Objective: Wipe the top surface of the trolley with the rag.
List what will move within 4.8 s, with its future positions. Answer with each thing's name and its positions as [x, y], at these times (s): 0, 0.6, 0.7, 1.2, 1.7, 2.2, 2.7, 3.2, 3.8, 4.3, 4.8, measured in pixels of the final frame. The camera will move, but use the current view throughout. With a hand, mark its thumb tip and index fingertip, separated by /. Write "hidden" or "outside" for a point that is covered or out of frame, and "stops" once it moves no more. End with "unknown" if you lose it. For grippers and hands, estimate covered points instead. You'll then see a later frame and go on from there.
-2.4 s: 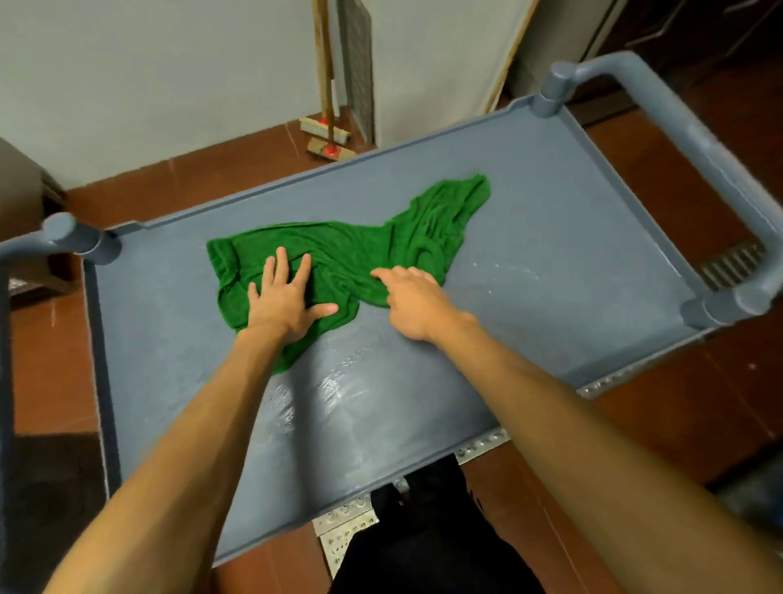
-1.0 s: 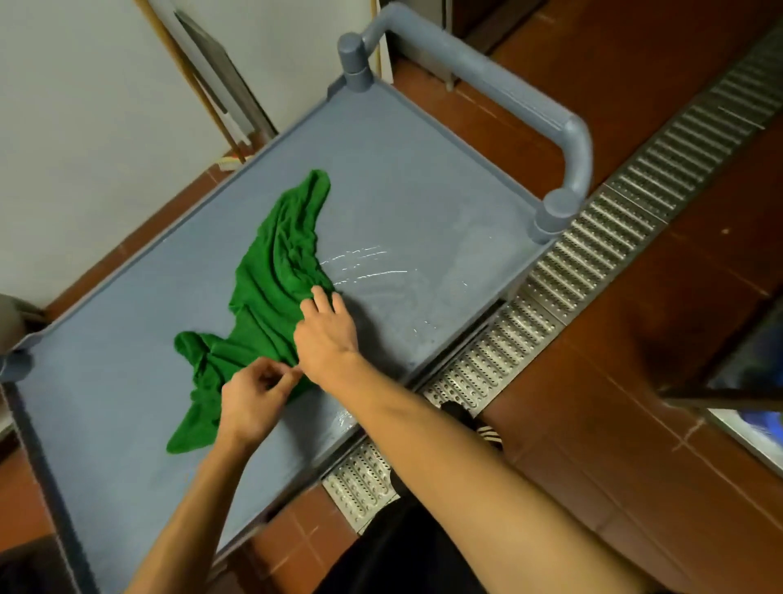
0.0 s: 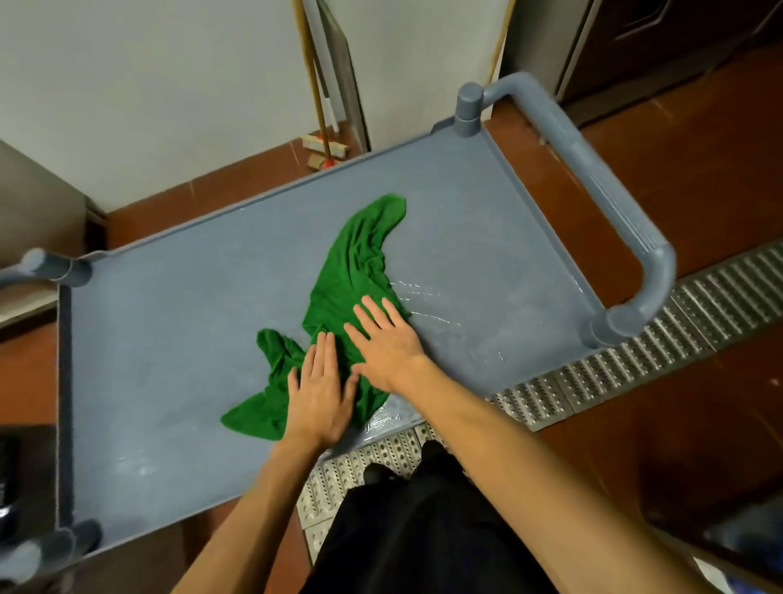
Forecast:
green rag: [336, 318] [373, 325] [387, 325] [399, 319] [428, 305] [474, 293] [452, 260] [429, 230] [382, 228] [239, 290] [214, 302]
left hand: [353, 369]/[329, 335] [301, 396]/[285, 369] [303, 394]/[289, 369] [310, 384]/[311, 342] [325, 341]/[305, 321] [332, 350]/[308, 324] [333, 347]/[308, 320] [331, 340]/[317, 324] [334, 342]/[316, 318] unknown
right hand: [351, 359]/[346, 314] [419, 325]/[417, 281] [445, 318]/[446, 272] [400, 312]/[430, 272] [422, 311]/[465, 259] [475, 280]/[520, 238] [431, 210]/[471, 180] [378, 201]/[411, 170] [304, 231]/[327, 196] [173, 360]/[161, 317] [194, 326]/[185, 296]

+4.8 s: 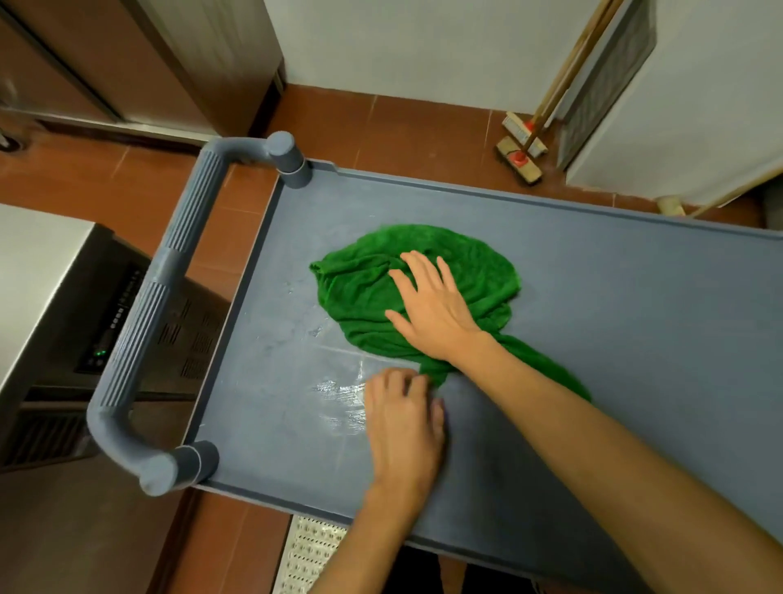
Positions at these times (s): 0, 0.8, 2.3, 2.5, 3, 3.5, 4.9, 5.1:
green rag: [422, 294] [418, 276] [548, 291] [564, 295] [644, 304] [690, 320] [733, 447] [724, 447]
left hand: [430, 404]/[418, 387] [404, 366]/[350, 318] [721, 428]/[711, 363] [672, 468]/[697, 372] [670, 474]/[695, 373] [669, 475]/[689, 370] [680, 474]/[654, 417] [660, 449]/[653, 424]
right hand: [392, 308]/[396, 268] [375, 236]/[393, 197] [639, 276]/[658, 236] [657, 281]/[671, 237] [769, 308]/outside outside [705, 533]/[701, 545] [667, 522]/[664, 541]

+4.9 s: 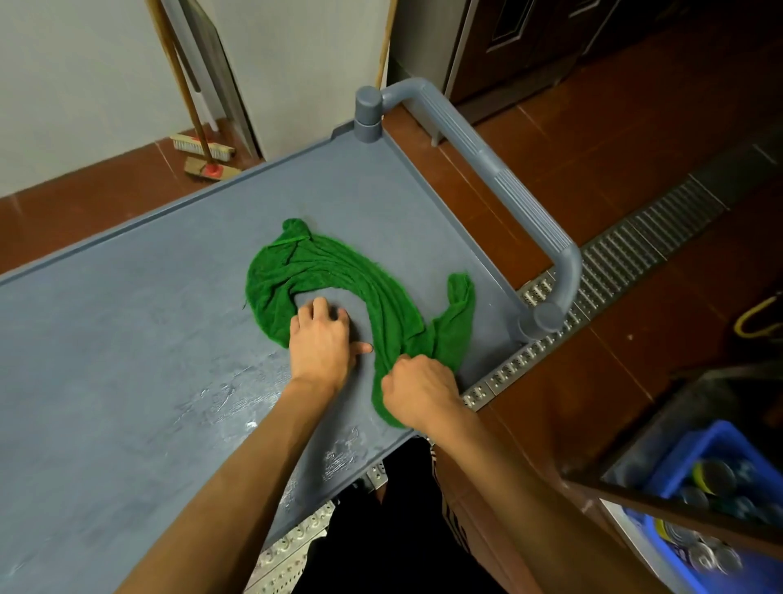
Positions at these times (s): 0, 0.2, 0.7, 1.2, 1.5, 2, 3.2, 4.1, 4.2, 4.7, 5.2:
green rag: [373, 300] [365, 306] [371, 306] [383, 294] [383, 294] [365, 286] [345, 259] [318, 346] [310, 364] [302, 417] [300, 411]
left hand: [369, 341]/[338, 317] [344, 337]/[338, 322] [359, 332]/[360, 305] [369, 345]/[364, 310] [396, 362]/[368, 320] [409, 377]/[370, 325] [378, 380]/[311, 366] [373, 445]/[261, 369] [362, 464]/[259, 372] [250, 492]/[205, 435] [170, 554]/[98, 525]
right hand: [392, 368]/[406, 374] [365, 384]/[384, 393] [356, 408]/[380, 377] [463, 330]/[487, 309] [442, 346]/[489, 308] [437, 288]/[465, 247] [353, 263]/[369, 215] [344, 403]/[300, 391] [342, 420]/[301, 415] [334, 464]/[308, 389] [327, 453]/[301, 353]

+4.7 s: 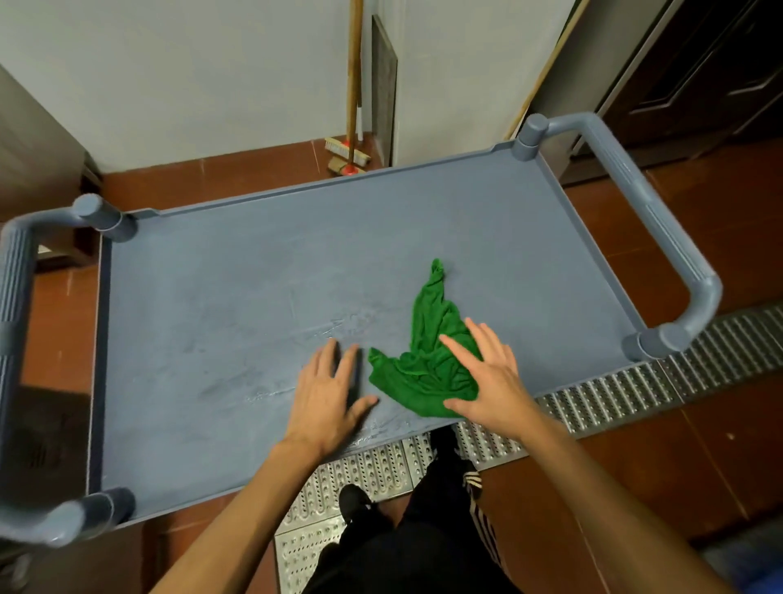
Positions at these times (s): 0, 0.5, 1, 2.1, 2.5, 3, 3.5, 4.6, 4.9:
green rag: [431, 355] [422, 356] [361, 363] [262, 415] [240, 425] [225, 422] [172, 448] [229, 441] [249, 435]
left hand: [381, 396]/[355, 343] [319, 415]/[262, 384] [281, 434]/[252, 369] [201, 487]/[143, 403] [173, 473]/[103, 419] [64, 467]/[78, 474] [54, 469]/[63, 475] [216, 441]/[201, 418] [275, 442]/[252, 411]
right hand: [446, 402]/[442, 334] [437, 395]/[434, 309] [381, 387]/[340, 314] [256, 423]/[191, 388] [238, 448]/[164, 404] [235, 426]/[185, 387] [143, 462]/[97, 435] [253, 455]/[225, 398] [270, 444]/[273, 404]

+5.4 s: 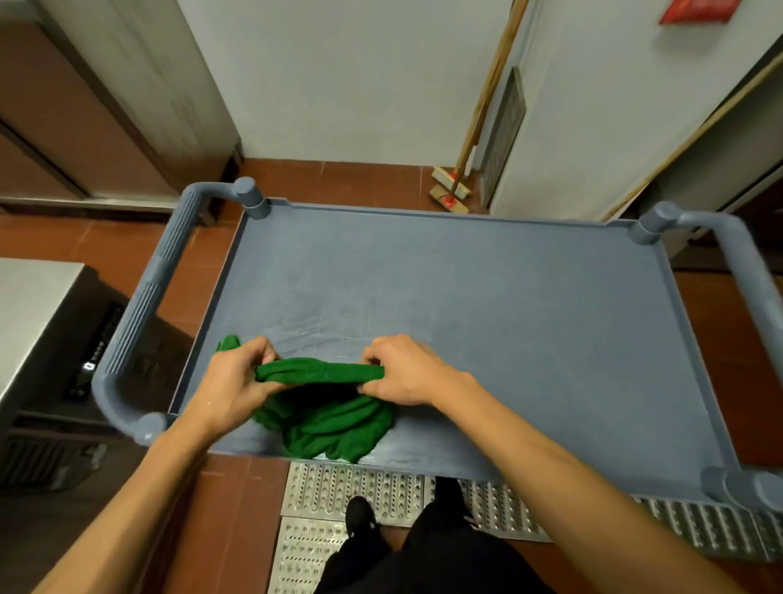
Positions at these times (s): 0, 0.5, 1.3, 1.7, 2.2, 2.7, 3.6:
green rag: [321, 404] [312, 378] [313, 361] [303, 339] [288, 308] [271, 312] [239, 380]
left hand: [301, 384]/[259, 374] [255, 347]/[246, 327] [175, 312]/[167, 274] [181, 328]/[178, 289] [182, 325]/[177, 272] [183, 326]/[168, 269] [179, 323]/[164, 267]
right hand: [359, 385]/[365, 375] [370, 328]/[363, 313] [305, 348]/[338, 316] [285, 321]/[306, 289] [261, 282]/[270, 255] [229, 304]/[243, 278] [201, 412]/[208, 420]

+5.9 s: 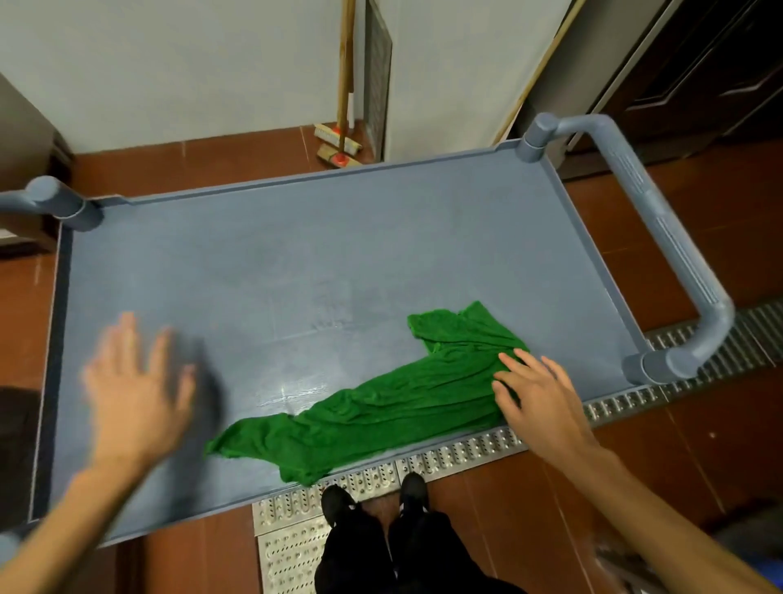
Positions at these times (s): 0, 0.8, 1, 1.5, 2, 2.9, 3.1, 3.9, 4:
green rag: [398, 398] [393, 386] [363, 367] [365, 372] [438, 354] [510, 355] [509, 351] [399, 370] [397, 375]
left hand: [189, 369]/[156, 340] [358, 360]/[335, 330] [340, 355]/[307, 326] [362, 348]/[311, 326] [384, 352]/[326, 332] [445, 340]/[407, 348] [440, 342]/[407, 354] [408, 331]/[371, 314] [400, 334]/[370, 319]
right hand: [496, 381]/[493, 378] [384, 350]/[421, 303] [329, 352]/[327, 311] [360, 353]/[337, 314] [477, 339]/[461, 295] [569, 347]/[557, 303] [558, 348]/[549, 302] [414, 366]/[393, 322] [415, 371]/[391, 332]

